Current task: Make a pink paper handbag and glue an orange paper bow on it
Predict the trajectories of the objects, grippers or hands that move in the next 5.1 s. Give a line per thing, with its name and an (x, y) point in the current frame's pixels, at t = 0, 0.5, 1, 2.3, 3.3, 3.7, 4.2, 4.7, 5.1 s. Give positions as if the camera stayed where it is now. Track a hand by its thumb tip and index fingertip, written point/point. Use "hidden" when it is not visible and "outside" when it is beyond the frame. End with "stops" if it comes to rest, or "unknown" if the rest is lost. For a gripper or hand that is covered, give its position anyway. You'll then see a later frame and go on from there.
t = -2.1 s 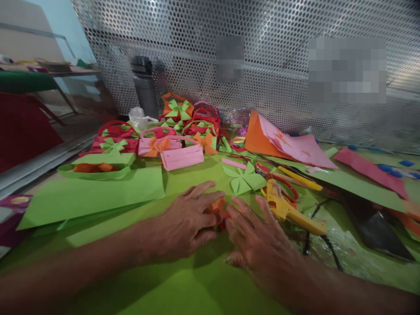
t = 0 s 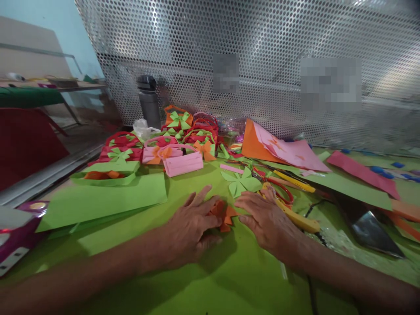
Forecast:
orange paper bow: hidden (223, 216) (221, 215) (228, 229) stops
right hand: (241, 214)/(233, 208) (239, 217)/(234, 208) (230, 203)/(224, 203) (242, 248)/(248, 244) (227, 223)/(216, 221) (224, 219)/(221, 225) (234, 213)/(218, 213) (226, 218)/(212, 209) (227, 218)/(224, 214)

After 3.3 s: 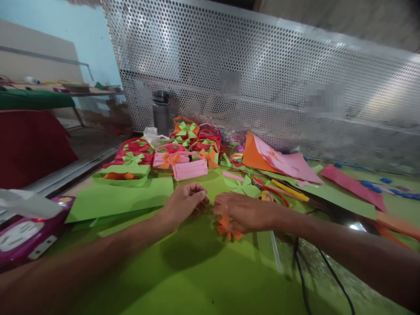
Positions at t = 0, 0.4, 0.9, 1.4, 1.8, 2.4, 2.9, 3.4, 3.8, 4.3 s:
orange paper bow: (230, 227) (230, 227) (230, 227) (230, 227) (230, 227) (220, 193) (215, 195) (221, 189) (222, 194) (220, 201)
left hand: (208, 193)/(206, 196) (210, 193)/(207, 198) (211, 197)/(207, 197) (210, 201)/(208, 202) (212, 202)/(209, 203) (215, 196)/(214, 187) (214, 196)/(218, 199) (212, 190)/(221, 193) (213, 195)/(214, 190) (218, 200)/(218, 198)
right hand: (230, 224)/(220, 222) (228, 219)/(224, 225) (236, 215)/(222, 215) (229, 220)/(216, 211) (229, 220)/(227, 216) (227, 187)/(233, 191) (222, 194)/(221, 199) (224, 192)/(228, 202) (224, 201)/(230, 208) (221, 209)/(230, 215)

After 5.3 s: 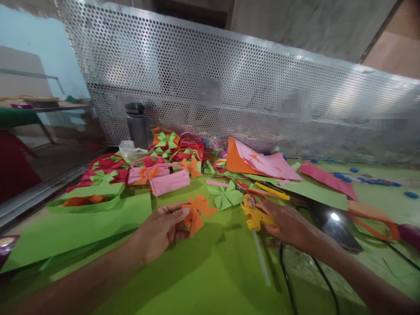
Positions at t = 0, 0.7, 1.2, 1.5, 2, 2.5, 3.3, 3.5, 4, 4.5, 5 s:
yellow hot glue gun: (255, 215) (243, 224) (228, 234) (228, 234) (228, 234) (228, 234) (229, 234) (227, 236) (230, 234) (243, 205) (249, 217)
left hand: (191, 213)/(193, 210) (190, 205)/(192, 206) (192, 207)/(195, 209) (191, 208)/(197, 211) (192, 209)/(199, 211) (193, 209)/(199, 211) (193, 210)/(199, 213) (194, 211)/(200, 213) (194, 211)/(199, 216) (189, 206)/(188, 208) (189, 210)/(191, 210)

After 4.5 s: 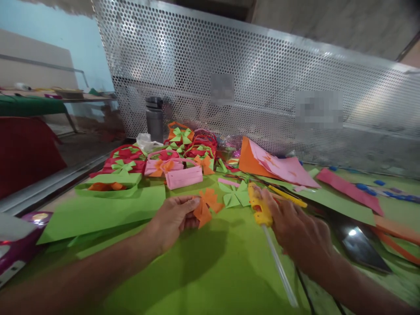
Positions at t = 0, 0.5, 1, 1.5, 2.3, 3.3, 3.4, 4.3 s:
orange paper bow: (207, 207) (210, 210) (212, 212) (212, 211) (212, 211) (211, 217) (212, 217) (219, 228)
yellow hot glue gun: (261, 207) (263, 219) (258, 223) (247, 229) stops
left hand: (205, 202)/(203, 204) (204, 205)/(206, 206) (205, 206)/(208, 210) (208, 206)/(206, 210) (208, 211)/(208, 210) (213, 219)/(212, 219) (213, 219)/(214, 220) (218, 232)/(223, 228)
right hand: (284, 217)/(263, 191) (289, 229)/(266, 208) (254, 226)/(248, 208) (221, 227)/(215, 230) (228, 226)/(219, 232) (227, 222)/(225, 227) (227, 219)/(225, 228) (235, 233)/(219, 240)

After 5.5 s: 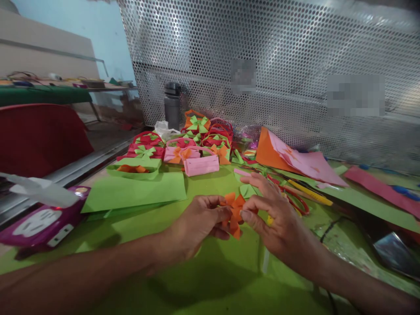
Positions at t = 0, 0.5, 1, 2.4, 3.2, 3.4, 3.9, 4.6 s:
orange paper bow: (234, 213) (232, 215) (233, 212) (236, 215) (235, 202) (236, 204) (236, 205) (237, 207)
left hand: (237, 212)/(237, 216) (238, 211)/(236, 214) (238, 208)/(238, 208) (241, 212)/(237, 217) (236, 205)/(234, 207) (237, 207)/(234, 209) (237, 208)/(237, 208) (239, 211)/(239, 213)

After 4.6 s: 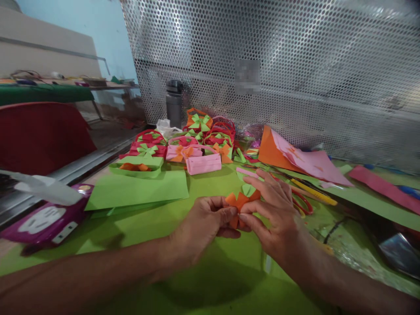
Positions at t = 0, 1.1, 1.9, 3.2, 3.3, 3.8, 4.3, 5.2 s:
orange paper bow: (240, 207) (240, 203) (240, 207) (236, 208) (236, 208) (237, 209) (238, 209) (234, 197)
left hand: (243, 210)/(242, 212) (242, 206)/(241, 208) (243, 209)/(244, 213) (242, 208)/(243, 212) (243, 208)/(244, 212) (245, 208)/(244, 213) (246, 209)/(244, 215) (239, 198)/(236, 199)
right hand: (245, 211)/(246, 219) (243, 213)/(246, 218) (249, 210)/(253, 222) (247, 205)/(250, 213) (248, 206)/(251, 214) (250, 209)/(251, 220) (248, 207)/(251, 219) (267, 203)/(268, 199)

